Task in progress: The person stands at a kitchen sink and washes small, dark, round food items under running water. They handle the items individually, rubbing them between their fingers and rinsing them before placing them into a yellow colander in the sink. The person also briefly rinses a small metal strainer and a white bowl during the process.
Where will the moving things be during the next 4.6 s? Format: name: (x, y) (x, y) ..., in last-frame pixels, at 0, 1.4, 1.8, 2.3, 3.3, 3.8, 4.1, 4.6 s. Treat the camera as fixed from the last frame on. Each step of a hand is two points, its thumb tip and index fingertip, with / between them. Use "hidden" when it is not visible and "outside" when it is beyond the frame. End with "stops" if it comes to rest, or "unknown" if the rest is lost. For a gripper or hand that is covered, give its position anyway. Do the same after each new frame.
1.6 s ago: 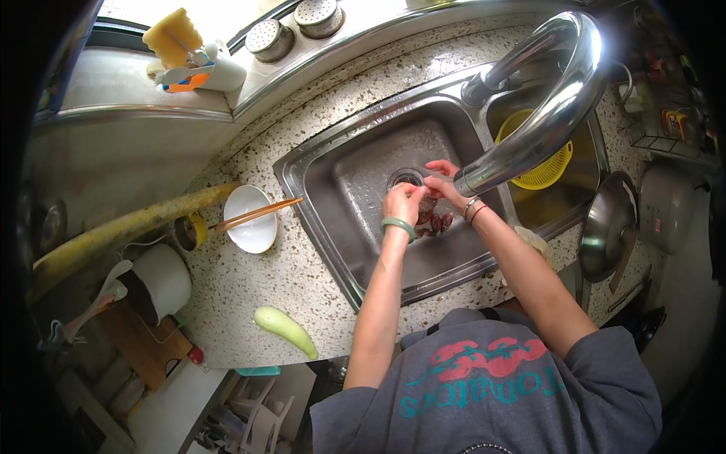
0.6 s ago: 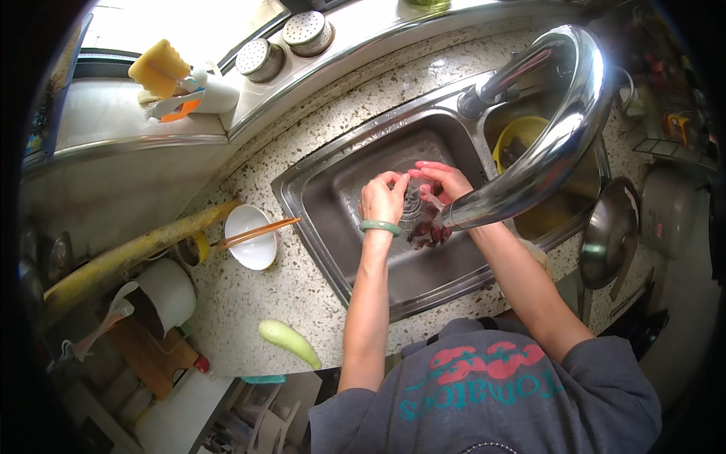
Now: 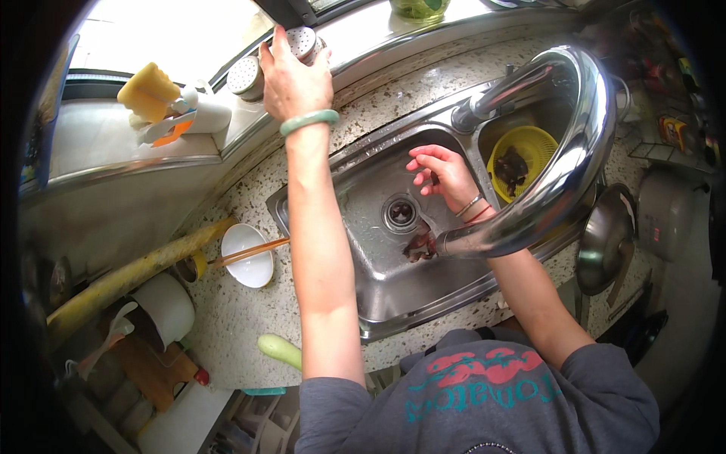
small perforated metal strainer cup: (303, 44) (391, 205) (400, 219) (398, 218) (402, 218) (404, 218) stops
left hand: (328, 49)/(276, 32) (403, 230)/(376, 199) (417, 230)/(382, 198) (415, 231)/(382, 200) (417, 233)/(381, 196) (416, 232)/(384, 201) (413, 235)/(389, 206) (417, 238)/(387, 205)
right hand: (422, 157)/(414, 155) (411, 196)/(408, 197) (413, 212)/(415, 215) (419, 214)/(410, 212) (422, 214)/(415, 207) (422, 220)/(417, 211) (422, 225)/(415, 213) (426, 218)/(417, 211)

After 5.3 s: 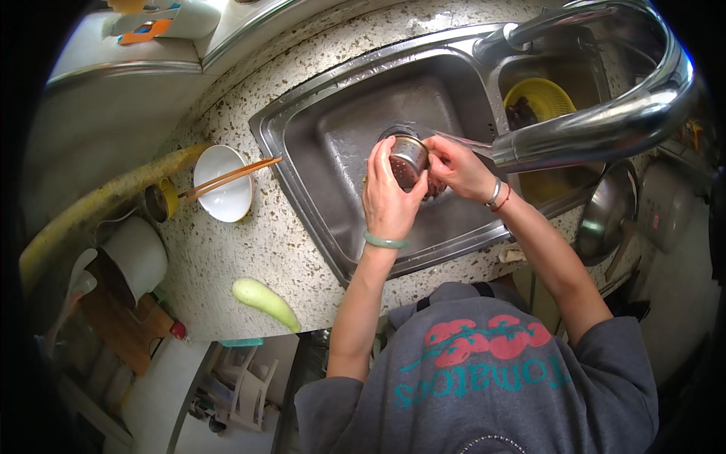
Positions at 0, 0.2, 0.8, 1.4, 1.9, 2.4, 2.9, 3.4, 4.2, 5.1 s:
small perforated metal strainer cup: (407, 160) (408, 162) (412, 164) (408, 167) (396, 160) (402, 155) (383, 163) (381, 150) outside outside
left hand: (422, 172)/(391, 138) (423, 175)/(395, 139) (422, 182)/(398, 143) (421, 181)/(392, 138) (417, 177)/(383, 136) (420, 158)/(390, 141) (390, 171)/(369, 150) (374, 152)/(359, 140) outside (399, 140)/(399, 133)
right hand: (427, 155)/(421, 158) (427, 152)/(422, 159) (431, 151)/(424, 156) (426, 151)/(421, 158) (432, 124)/(423, 133) (425, 133)/(420, 142) (432, 142)/(425, 146) (429, 143)/(429, 149) outside (410, 129)/(405, 133)

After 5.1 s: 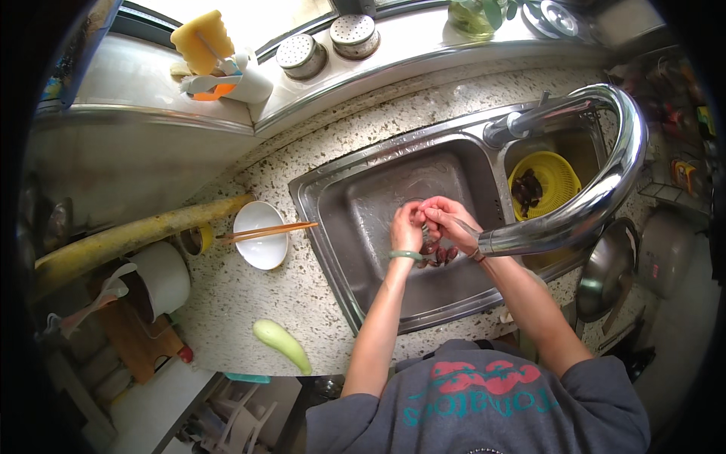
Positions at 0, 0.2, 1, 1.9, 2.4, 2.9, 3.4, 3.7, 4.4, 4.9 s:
small perforated metal strainer cup: (301, 56) (301, 56) (292, 52) (350, 24) (341, 30) stops
left hand: (416, 212)/(417, 206) (421, 214)/(423, 219) (308, 53)/(275, 41) (379, 42)/(334, 1) (378, 143)/(376, 138) (412, 223)/(413, 218) (430, 257)/(427, 243) (427, 232)/(419, 224) (423, 194)/(417, 185) (384, 123)/(354, 105)
right hand: (426, 205)/(422, 208) (434, 200)/(430, 212) (444, 191)/(435, 192) (446, 196)/(437, 196) (436, 199)/(429, 195) (438, 194)/(435, 198) (443, 217)/(439, 216) (433, 210)/(430, 210) (440, 205)/(449, 192) (447, 206)/(449, 202)

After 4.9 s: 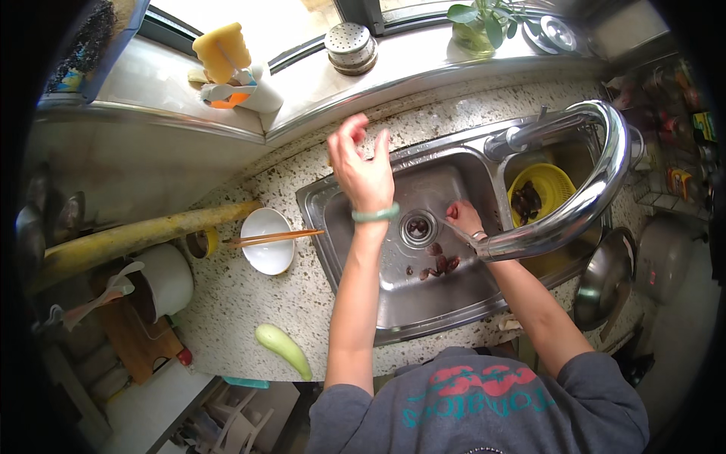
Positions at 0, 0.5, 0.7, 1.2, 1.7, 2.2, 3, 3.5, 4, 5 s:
small perforated metal strainer cup: (354, 61) (361, 64) (383, 63) (352, 48) stops
small perforated metal strainer cup: (349, 44) (356, 49) (356, 62) (355, 73) (353, 66) stops
handful of small dark reddish food pieces: (439, 263) (439, 263) (439, 263) (439, 263) (439, 263) (437, 233) (428, 207) (435, 226) (429, 231) (417, 221)
left hand: (390, 137)/(362, 119) (377, 63)/(337, 32) (370, 63)/(338, 52) (337, 70)/(356, 76) (398, 166)/(399, 160) (426, 220)/(428, 218) (421, 201)/(423, 193) (419, 205)/(424, 202) (419, 217)/(418, 222) (415, 217)/(419, 214)
right hand: (448, 218)/(450, 213) (453, 117)/(442, 116) (409, 76)/(396, 78) (367, 60)/(363, 54) (436, 151)/(431, 154) (442, 238)/(446, 226) (432, 214)/(431, 208) (424, 216)/(428, 224) (429, 219)/(431, 232) (431, 212)/(426, 239)

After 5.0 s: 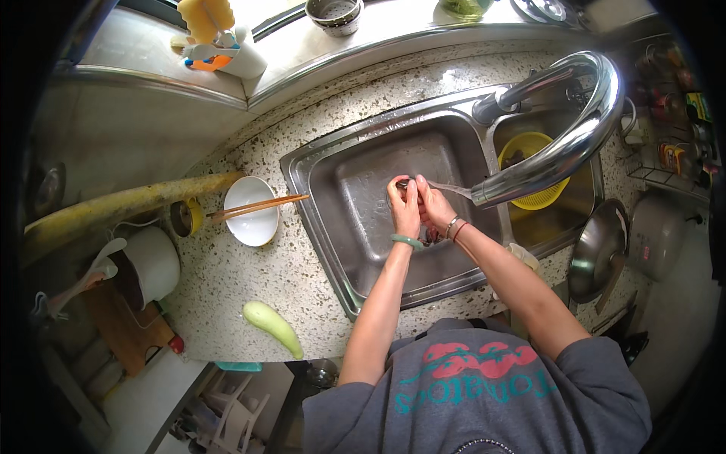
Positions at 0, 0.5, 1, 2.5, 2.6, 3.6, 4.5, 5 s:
handful of small dark reddish food pieces: (405, 185) (418, 183) (419, 196) (415, 202) (414, 203) (414, 194) (418, 184) (422, 187)
left hand: (403, 182)/(407, 181) (403, 181)/(412, 183) (406, 188)/(422, 190) (398, 186)/(426, 190) (399, 186)/(425, 192) (415, 188)/(414, 185) (414, 177)/(425, 184) (424, 187)/(418, 174)
right hand: (420, 177)/(415, 205) (425, 166)/(431, 188) (415, 196)/(412, 185) (415, 190)/(414, 198) (415, 189)/(415, 198) (429, 175)/(418, 191) (425, 179)/(430, 201) (433, 174)/(418, 187)

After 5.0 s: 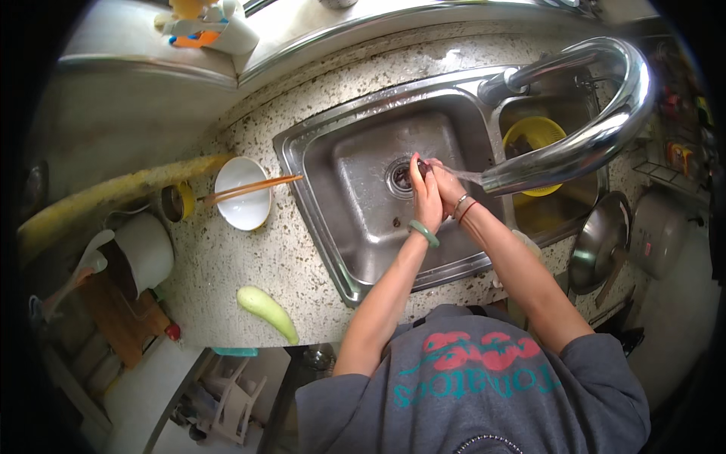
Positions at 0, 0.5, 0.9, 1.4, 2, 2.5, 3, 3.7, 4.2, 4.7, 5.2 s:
handful of small dark reddish food pieces: (423, 169) (435, 155) (436, 174) (424, 172) (420, 186) (416, 182) (422, 172) (436, 184) (419, 182) (419, 187) (411, 168)
left hand: (426, 169)/(419, 156) (397, 161)/(397, 160) (407, 184)/(402, 180) (418, 162)/(417, 169) (405, 158)/(415, 167) (396, 157)/(409, 165) (396, 159)/(410, 168) (434, 208)/(429, 204) (399, 151)/(416, 161) (396, 156)/(409, 163) (418, 162)/(412, 155)
right hand: (435, 156)/(419, 169) (436, 141)/(433, 165) (438, 171)/(434, 169) (423, 169)/(425, 164) (421, 167)/(415, 172) (415, 169)/(416, 180) (409, 169)/(409, 172) (430, 167)/(430, 168) (417, 162)/(416, 173) (418, 179)/(421, 181) (425, 178)/(421, 164)

